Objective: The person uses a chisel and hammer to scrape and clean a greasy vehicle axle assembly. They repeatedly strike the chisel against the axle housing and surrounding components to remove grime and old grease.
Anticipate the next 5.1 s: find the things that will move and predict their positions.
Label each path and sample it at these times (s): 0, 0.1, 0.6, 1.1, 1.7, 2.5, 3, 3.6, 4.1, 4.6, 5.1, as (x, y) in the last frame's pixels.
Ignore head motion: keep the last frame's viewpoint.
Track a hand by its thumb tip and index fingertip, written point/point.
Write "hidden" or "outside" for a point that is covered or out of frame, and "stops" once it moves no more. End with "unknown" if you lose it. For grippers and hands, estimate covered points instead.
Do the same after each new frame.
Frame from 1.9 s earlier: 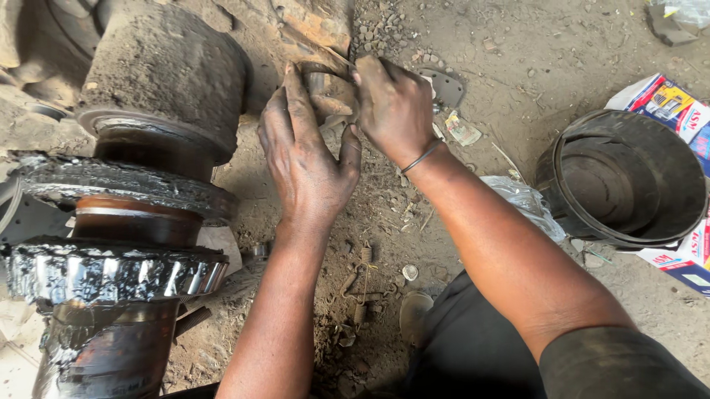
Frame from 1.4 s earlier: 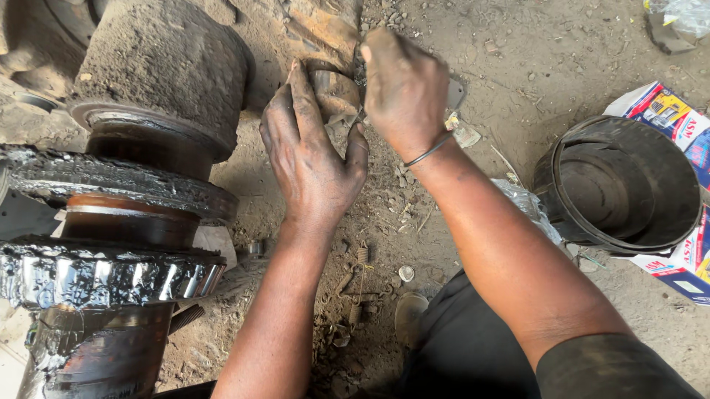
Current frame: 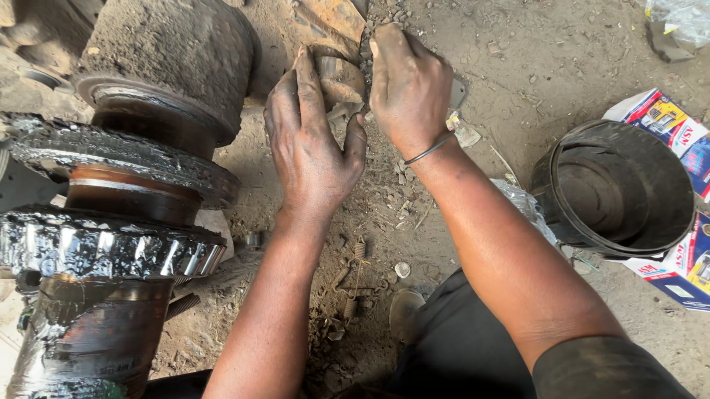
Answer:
flat metal scraper chisel: hidden hidden (369, 57) (363, 65) (350, 98) (358, 91) (364, 93) (361, 96) (366, 102) (365, 75) (339, 50)
left hand: (352, 121)/(293, 54) (350, 121)/(293, 52) (350, 123)/(297, 54) (337, 126)/(292, 59) (340, 114)/(309, 59) (342, 121)/(314, 65) (341, 125)/(313, 68) (341, 124)/(313, 65) (339, 126)/(308, 58) (340, 123)/(306, 58) (339, 121)/(308, 64)
right hand: (396, 41)/(385, 27) (393, 43)/(384, 37) (386, 62)/(381, 64) (381, 83)/(383, 89) (356, 106)/(348, 115) (365, 102)/(367, 113) (370, 105)/(372, 119) (367, 101)/(377, 118) (370, 97)/(367, 115) (361, 84)/(364, 113) (348, 56)/(364, 91)

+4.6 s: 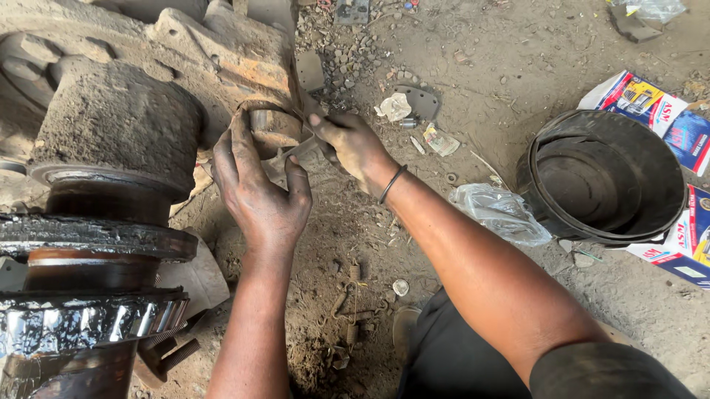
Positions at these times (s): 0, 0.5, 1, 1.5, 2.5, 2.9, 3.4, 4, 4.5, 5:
flat metal scraper chisel: (311, 111) (281, 92) (287, 92) (301, 77) (286, 101) (285, 106) (286, 97) (321, 114) (318, 103) (299, 92)
right hand: (308, 119)/(318, 145) (290, 97)/(314, 125) (311, 96)/(308, 98) (318, 95)/(310, 88) (302, 110)/(311, 120) (290, 99)/(296, 107) (306, 105)/(302, 98) (342, 117)/(330, 111) (326, 111)/(334, 117) (314, 96)/(332, 94)

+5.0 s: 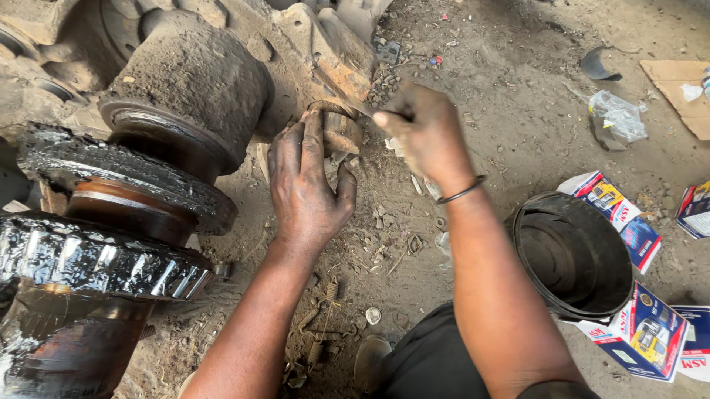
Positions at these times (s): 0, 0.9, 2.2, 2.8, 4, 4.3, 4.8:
flat metal scraper chisel: (364, 109) (366, 107) (313, 75) (313, 62) (328, 71) (334, 74) (334, 78)
left hand: (338, 168)/(309, 111) (344, 173)/(308, 109) (355, 184)/(311, 108) (350, 185)/(310, 108) (361, 189)/(315, 106) (354, 192)/(317, 107) (348, 189)/(312, 111)
right hand: (377, 116)/(393, 119) (383, 118)/(390, 109) (339, 88)/(353, 95) (339, 81)/(350, 84) (344, 80)/(349, 80) (351, 79)/(357, 80) (361, 98)/(364, 90)

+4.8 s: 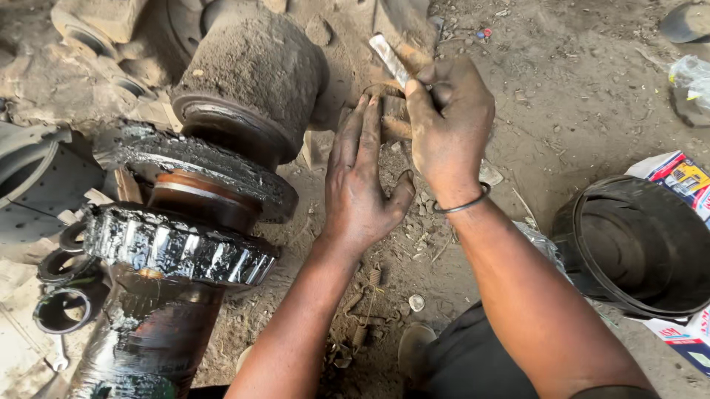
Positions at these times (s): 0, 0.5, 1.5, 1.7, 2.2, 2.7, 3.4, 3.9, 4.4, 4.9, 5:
flat metal scraper chisel: (390, 62) (392, 55) (375, 46) (379, 52) (385, 52) (379, 45) (389, 42) (373, 32) (372, 32) (364, 26) (364, 27)
left hand: (401, 179)/(367, 99) (399, 178)/(371, 98) (396, 169)/(368, 101) (393, 171)/(369, 100) (396, 173)/(372, 99) (393, 175)/(371, 99) (386, 171)/(372, 99) (384, 170)/(373, 99) (384, 173)/(370, 99) (382, 175)/(369, 104) (378, 177)/(366, 104)
right hand: (418, 82)/(423, 74) (416, 77)/(415, 75) (397, 70)/(398, 68) (404, 70)/(403, 64) (410, 74)/(410, 73) (408, 71)/(409, 69) (415, 62)/(415, 56) (401, 57)/(402, 49) (394, 60)/(399, 55) (385, 49)/(388, 41) (390, 54)/(397, 38)

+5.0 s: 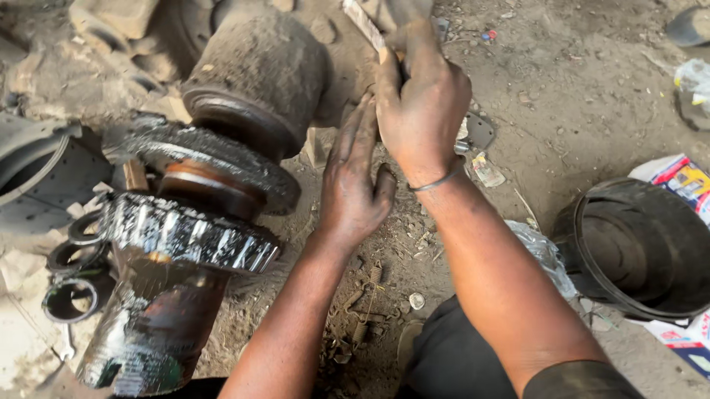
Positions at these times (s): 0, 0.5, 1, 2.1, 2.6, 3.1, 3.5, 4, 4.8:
flat metal scraper chisel: (365, 25) (433, 86) (416, 82) (377, 76) (377, 121) (377, 163) (377, 195) (350, 194) (364, 228)
green-handled screwdriver: hidden hidden hidden hidden outside outside outside (629, 326) (513, 27)
left hand: (378, 173)/(367, 100) (377, 168)/(364, 100) (382, 169)/(364, 100) (375, 175)/(350, 113) unknown
right hand: (390, 52)/(397, 37) (457, 95)/(458, 98) (434, 102)/(435, 106) (388, 133)/(401, 98) outside (406, 283)/(410, 232) outside (606, 342)/(633, 316) (539, 71)/(540, 64)

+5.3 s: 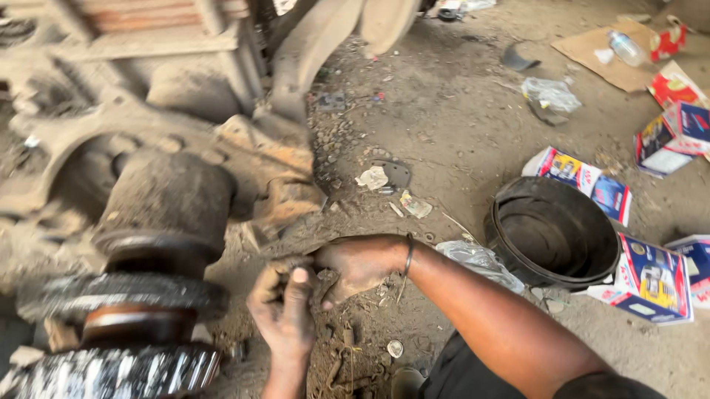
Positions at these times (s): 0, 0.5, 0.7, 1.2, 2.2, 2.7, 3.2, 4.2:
flat metal scraper chisel: (305, 266) (340, 147) (314, 140) (316, 135) (314, 137) (311, 139) (308, 145) (313, 133)
green-handled screwdriver: (357, 88) (323, 77) (323, 77) (323, 77) (323, 77) (323, 77) hidden hidden
left hand: (301, 277)/(307, 271) (312, 223)/(265, 197) (303, 187)/(262, 193) (305, 187)/(261, 185) (310, 193)/(266, 184) (308, 188)/(265, 181) (303, 187)/(266, 183) (303, 187)/(268, 182)
right hand: (327, 304)/(319, 290) (343, 165)/(342, 153) (332, 162)/(324, 147) (343, 147)/(330, 144) (341, 156)/(325, 144) (343, 155)/(329, 134) (329, 159)/(321, 149) (317, 150)/(308, 142)

